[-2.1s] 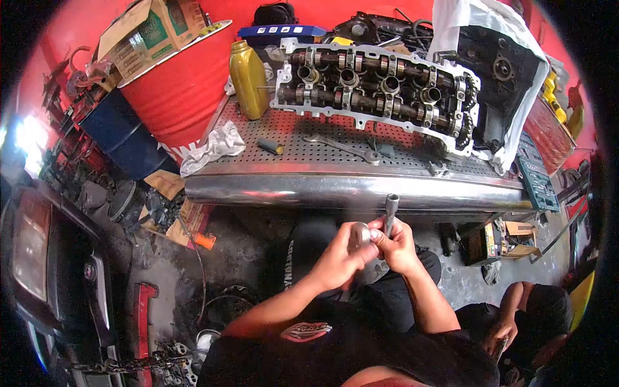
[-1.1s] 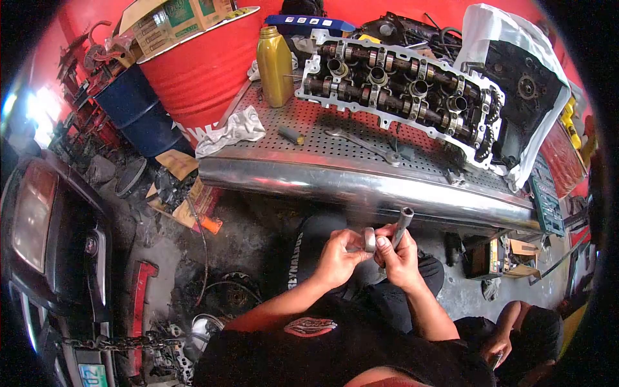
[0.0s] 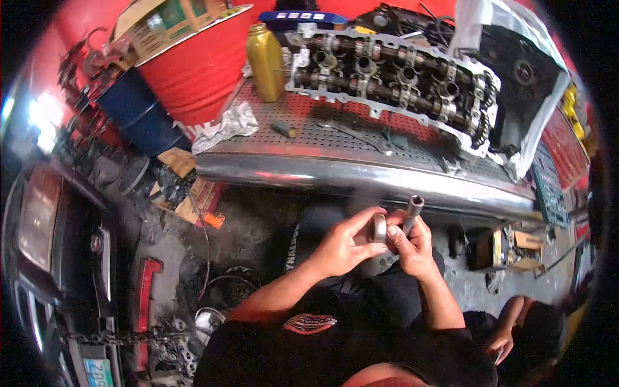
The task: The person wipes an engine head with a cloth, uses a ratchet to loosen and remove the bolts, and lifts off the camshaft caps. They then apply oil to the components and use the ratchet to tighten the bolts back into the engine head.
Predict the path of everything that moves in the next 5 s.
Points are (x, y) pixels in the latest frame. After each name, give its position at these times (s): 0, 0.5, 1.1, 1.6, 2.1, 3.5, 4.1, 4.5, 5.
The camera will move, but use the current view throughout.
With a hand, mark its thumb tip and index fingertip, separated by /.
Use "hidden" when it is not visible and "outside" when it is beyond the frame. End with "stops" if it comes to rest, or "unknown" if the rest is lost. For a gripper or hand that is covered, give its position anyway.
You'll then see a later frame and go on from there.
ratchet wrench with red handle: (378, 237) (365, 233) (376, 265) (385, 243) (452, 170) (493, 170) (524, 200) (508, 197) (500, 202)
long steel socket: (412, 215) (403, 226) (401, 229) (404, 222) (457, 155) hidden hidden hidden hidden
left hand: (384, 248)/(383, 213) (380, 231)/(374, 199) (387, 239)/(391, 221) (399, 246)/(407, 220) (462, 176)/(466, 147) (496, 171)/(509, 151) (530, 160)/(518, 128) (533, 144)/(518, 145) (534, 160)/(519, 159)
right hand: (389, 228)/(389, 224) (399, 233)/(398, 212) (397, 236)/(404, 222) (399, 219)/(410, 217) (456, 135)/(463, 141) (480, 140)/(494, 138) (511, 213)/(517, 204) (486, 218)/(496, 217) (478, 215)/(490, 210)

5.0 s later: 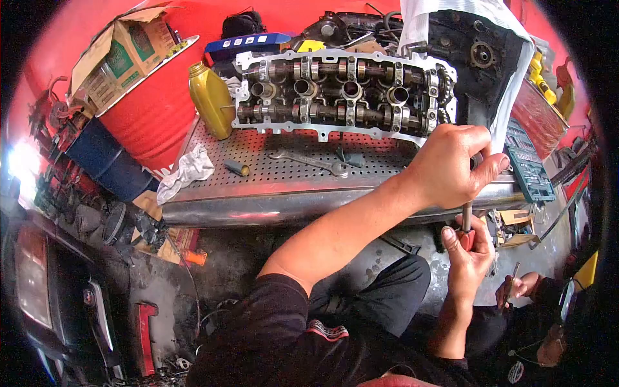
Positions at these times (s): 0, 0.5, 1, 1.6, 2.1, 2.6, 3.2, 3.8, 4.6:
ratchet wrench with red handle: (467, 213) (492, 199) (480, 209) (479, 212) (501, 182) (469, 183) (492, 175) (516, 146) (496, 171)
long steel socket: hidden hidden hidden hidden hidden hidden hidden (434, 122) (433, 108)
left hand: (502, 162)/(483, 162) (493, 140)/(479, 147) (489, 139)/(480, 153) (492, 157)/(485, 159) (502, 134)/(495, 132) (504, 123)/(496, 121) (496, 110)/(490, 119) (493, 120)/(487, 121) (491, 105)/(483, 119)
right hand: (445, 228)/(459, 219) (488, 210)/(504, 217) (469, 220)/(480, 234) (466, 222)/(477, 230) (493, 191)/(502, 194) (440, 213)/(447, 197) (476, 203)/(483, 199) (522, 152)/(528, 137) (492, 196)/(497, 188)

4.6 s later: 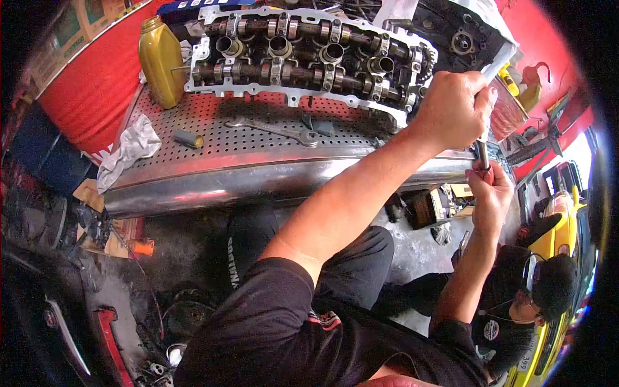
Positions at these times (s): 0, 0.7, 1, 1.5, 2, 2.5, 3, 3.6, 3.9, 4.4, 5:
ratchet wrench with red handle: (483, 150) (498, 126) (493, 125) (501, 110) (492, 116) (503, 104) (497, 113) (496, 119) (502, 95) (497, 94) (504, 89)
long steel socket: (431, 83) (431, 71) (429, 69) hidden hidden hidden (428, 66) (430, 66) (432, 49) stops
left hand: (492, 93)/(480, 102) (503, 78)/(493, 84) (498, 75)/(489, 79) (494, 62)/(482, 70) (493, 50)/(484, 63) (503, 87)/(485, 69) (498, 76)/(485, 64) (502, 79)/(485, 64) (501, 57)/(485, 47) stops
right hand: (471, 172)/(476, 165) (484, 137)/(488, 132) (481, 140)/(484, 135) (493, 134)/(496, 122) (474, 144)/(479, 134) (497, 112)/(498, 99) (487, 133)/(487, 128) (485, 133)/(486, 128) (492, 101)/(492, 96) (486, 118)/(487, 113) (498, 93)/(501, 87)

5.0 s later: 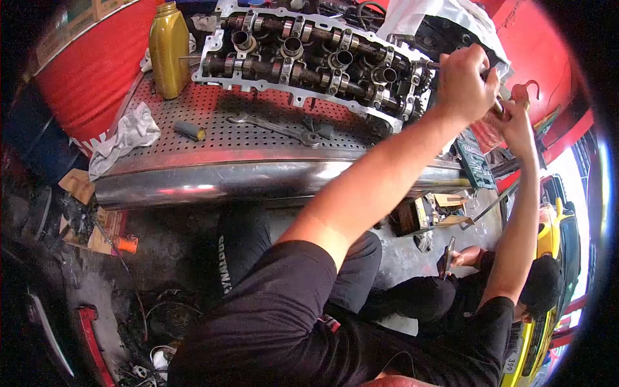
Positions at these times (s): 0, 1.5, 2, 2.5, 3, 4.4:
ratchet wrench with red handle: (495, 104) (228, 90) (166, 108) (175, 109) stops
left hand: (496, 74)/(483, 69) (198, 71)/(182, 77) (147, 99)/(138, 105) (164, 109)/(153, 111) (163, 111)/(153, 116) (163, 111)/(155, 118)
right hand: (489, 108)/(493, 103) (457, 105)/(449, 108) (430, 64)/(430, 72) (432, 60)/(433, 69) (425, 58)/(430, 66) (435, 66)/(436, 73)

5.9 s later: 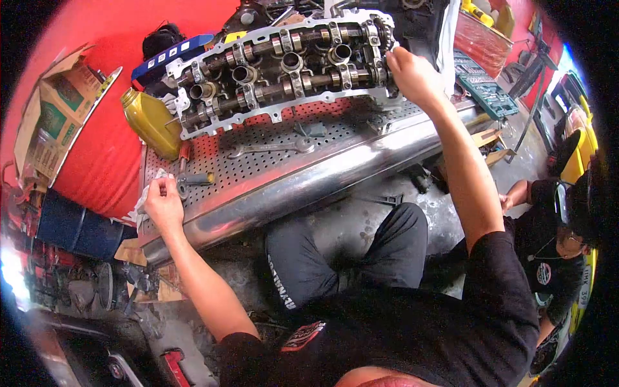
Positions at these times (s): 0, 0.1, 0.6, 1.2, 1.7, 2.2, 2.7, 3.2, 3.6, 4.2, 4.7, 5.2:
left hand: (168, 176)/(166, 183) (168, 176)/(166, 184) (169, 176)/(167, 184) (170, 176)/(168, 184) (169, 176)/(167, 183) (169, 176)/(167, 183) (169, 177)/(167, 185) (211, 136)/(183, 123) (393, 53)/(376, 29) (398, 35)/(377, 9) (392, 30)/(381, 4) (393, 18)/outside
right hand: (391, 55)/(400, 65) (392, 71)/(401, 78) (398, 81)/(406, 85) (390, 25)/(403, 37) (375, 8)/(387, 14) (384, 14)/(387, 13) (378, 17)/(385, 18) (419, 30)/(401, 31) (408, 73)/(398, 68) (410, 75)/(398, 70) (418, 77)/(406, 73) (422, 79)/(411, 75)

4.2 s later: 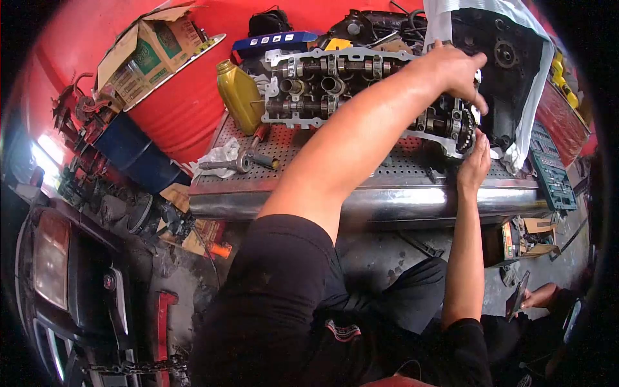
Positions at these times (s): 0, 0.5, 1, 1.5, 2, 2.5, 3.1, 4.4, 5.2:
left hand: (481, 93)/(469, 60) (478, 85)/(474, 55) (480, 74)/(473, 43) (486, 107)/(481, 64) (478, 74)/(476, 64) (478, 76)/(475, 68) (474, 78)/(472, 72) (475, 89)/(465, 76) (485, 72)/(473, 61)
right hand: (484, 136)/(475, 128) (490, 141)/(481, 133) (493, 144)/(485, 136) (493, 143)/(483, 137) (490, 143)/(479, 138) (489, 142)/(478, 139) (488, 145)/(479, 141) (489, 148)/(480, 146) (488, 149)/(481, 145)

